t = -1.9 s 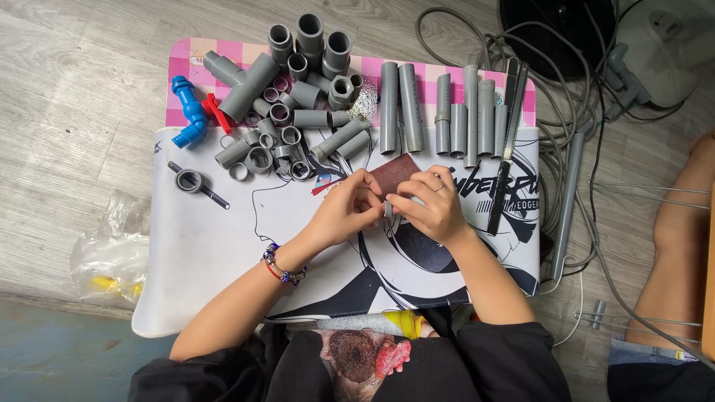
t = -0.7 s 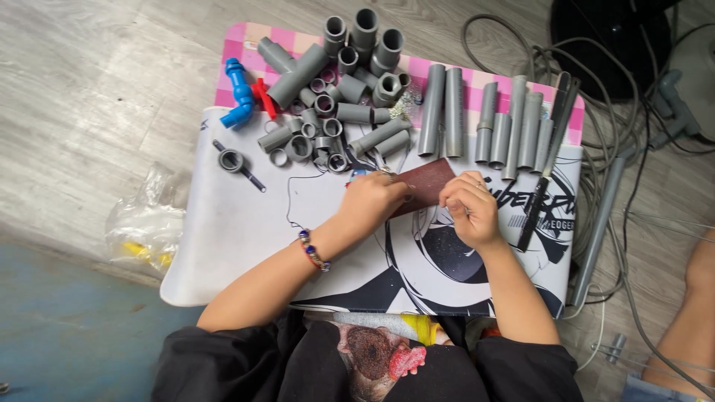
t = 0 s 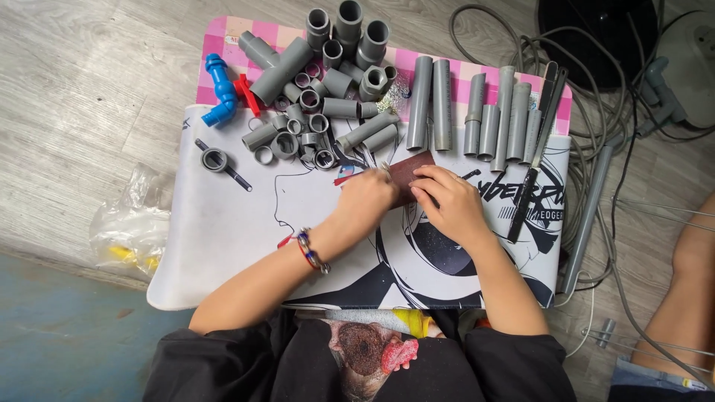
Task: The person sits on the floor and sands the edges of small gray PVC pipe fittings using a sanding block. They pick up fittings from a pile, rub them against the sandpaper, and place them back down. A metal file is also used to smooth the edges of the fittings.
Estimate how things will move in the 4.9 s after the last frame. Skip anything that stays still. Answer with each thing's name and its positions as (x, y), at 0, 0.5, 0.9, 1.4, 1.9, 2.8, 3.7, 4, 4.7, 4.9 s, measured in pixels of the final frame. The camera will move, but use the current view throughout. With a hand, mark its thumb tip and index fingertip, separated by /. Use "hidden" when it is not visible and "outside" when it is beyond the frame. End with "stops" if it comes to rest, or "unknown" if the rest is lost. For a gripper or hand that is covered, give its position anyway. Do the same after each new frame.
reddish-brown sandpaper: (402, 181) (402, 180) (396, 187) (399, 187) (400, 196) (397, 187) (393, 180) (391, 182) (394, 182) (397, 181)
left hand: (386, 189)/(388, 195) (392, 195)/(398, 190) (402, 194)/(398, 181) (385, 184)/(391, 179) (388, 201)/(394, 198) (391, 190)/(390, 174) (390, 209)/(380, 185) (381, 218)/(378, 183) stops
right hand: (414, 187)/(415, 185) (414, 188)/(412, 181) (414, 186)/(414, 175) (414, 186)/(409, 179) (413, 188)/(408, 181) (405, 205)/(408, 184) (390, 200)/(396, 194) (396, 191)/(404, 191) (394, 200)/(398, 203) (390, 198)/(396, 199)

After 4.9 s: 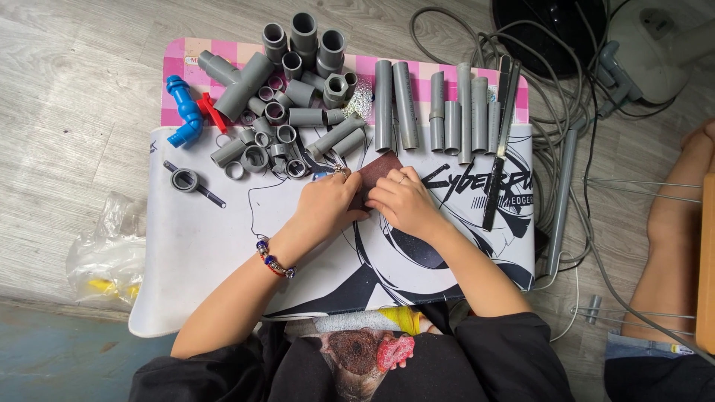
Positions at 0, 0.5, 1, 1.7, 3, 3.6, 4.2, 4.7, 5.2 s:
left hand: (361, 218)/(353, 186) (359, 218)/(352, 189) (360, 218)/(351, 189) (358, 218)/(351, 190) (356, 220)/(351, 180) (358, 221)/(350, 185) (256, 131)/(223, 93) (176, 138)/(170, 162) (170, 160)/(164, 180)
right hand: (364, 199)/(371, 199) (369, 203)/(374, 202) (361, 202)/(372, 204) (362, 201)/(375, 204) (369, 190)/(374, 196) (353, 195)/(364, 199) (538, 170)/(530, 173) (535, 215)/(533, 219) (535, 212)/(532, 213)

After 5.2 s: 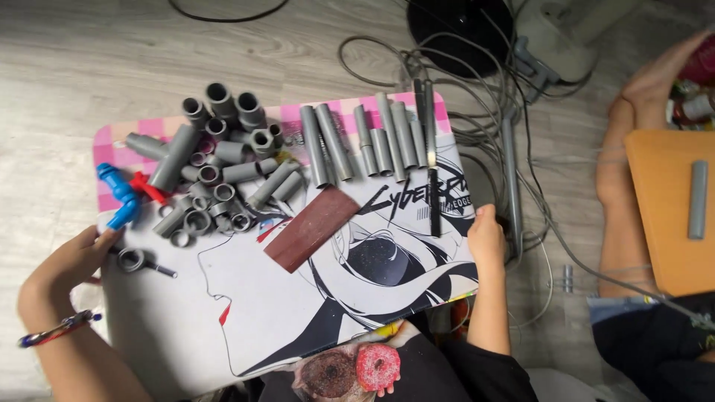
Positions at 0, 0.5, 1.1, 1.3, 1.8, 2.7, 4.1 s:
small gray PVC pipe ring: hidden hidden (327, 226) (326, 226) (326, 233) (324, 239) (323, 246)
reddish-brown sandpaper: (312, 229) (312, 229) (312, 236) (311, 236) (307, 236) (296, 236) (296, 236)
long black emery file with pink edge: (421, 115) (421, 115) (421, 115) (421, 115) (421, 115) (421, 115) (439, 122)
left hand: (115, 230)/(114, 251) (88, 213)/(37, 206) (310, 269)/(291, 248) (312, 269)/(293, 247) (310, 270)/(292, 245) (325, 251)/(321, 236) (327, 258)/(322, 244)
right hand: (480, 215)/(480, 216) (490, 180)/(489, 177) (324, 230)/(317, 219) (323, 231)/(322, 220) (319, 243)/(319, 231) (317, 247)/(317, 233) (424, 97)/(426, 94)

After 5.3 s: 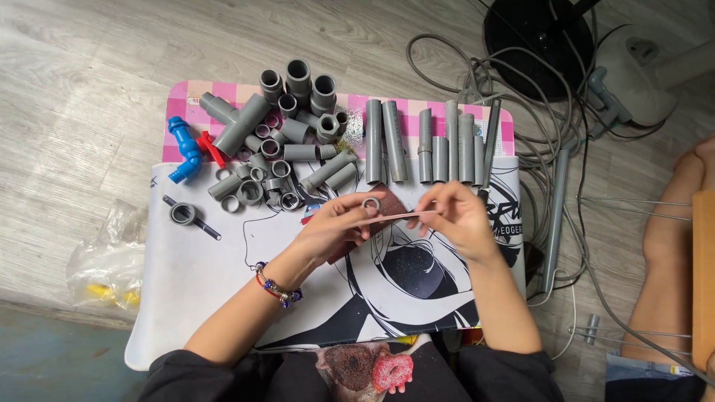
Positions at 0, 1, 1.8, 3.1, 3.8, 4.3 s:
long black emery file with pink edge: (393, 218) (556, 150) (562, 146) (568, 141) (561, 154) (551, 155)
left hand: (373, 212)/(381, 196) (358, 198)/(373, 191) (356, 191)/(366, 185) (365, 197)/(377, 196) (371, 201)/(381, 198) (369, 204)/(379, 199)
right hand: (423, 212)/(440, 212) (507, 154)/(522, 149) (517, 154)/(525, 152) (531, 149)/(528, 141) (524, 150)/(518, 153) (522, 149)/(512, 149)

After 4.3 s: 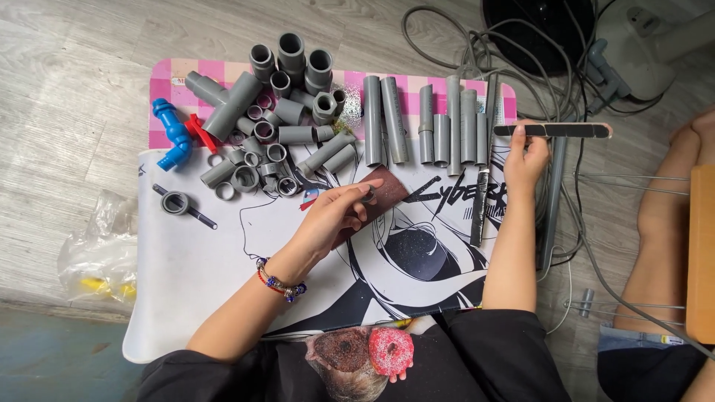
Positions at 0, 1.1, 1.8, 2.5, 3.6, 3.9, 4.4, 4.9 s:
small gray PVC pipe ring: (369, 194) (389, 207) (379, 195) (364, 180) (389, 215) stops
long black emery file with pink edge: (553, 131) (435, 180) (458, 170) (475, 201) (434, 194) (427, 191) (428, 188) (423, 191)
left hand: (366, 187)/(376, 182) (388, 215)/(389, 199) (376, 199)/(380, 186) (359, 184)/(365, 171) (385, 220)/(388, 211) stops
right hand: (523, 126)/(513, 126) (420, 192)/(423, 176) (451, 168)/(457, 161) (430, 190)/(432, 190) (386, 222)/(392, 203) (393, 217)/(397, 193) (394, 215)/(398, 195) (386, 219)/(394, 206)

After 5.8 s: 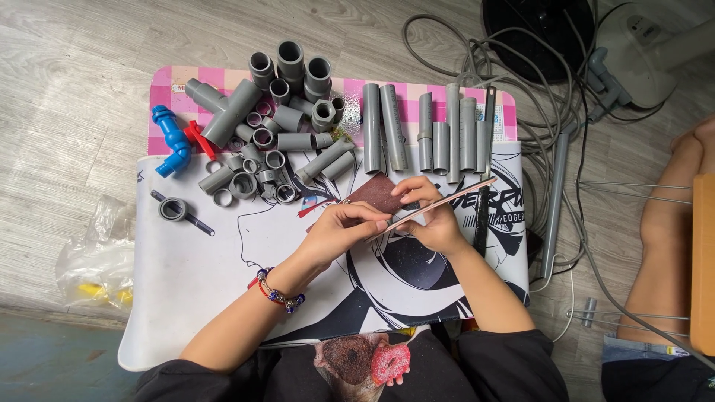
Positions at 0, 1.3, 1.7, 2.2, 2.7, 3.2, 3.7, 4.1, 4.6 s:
long black emery file with pink edge: (433, 208) (437, 201) (428, 205) (423, 210) (439, 200) (415, 215) (422, 209) (421, 213) (419, 215)
left hand: (385, 229)/(389, 221) (378, 229)/(380, 205) (384, 236)/(387, 217) (384, 235)/(385, 217) (383, 231)/(381, 218) (380, 227)/(379, 219) (381, 220)/(377, 212) stops
right hand: (391, 227)/(400, 203) (433, 201)/(422, 206) (421, 206)/(410, 208) (412, 215)/(403, 209) (442, 204)/(426, 207) (405, 224)/(396, 222) (409, 215)/(401, 213) (405, 221)/(395, 214) (402, 226)/(394, 219)

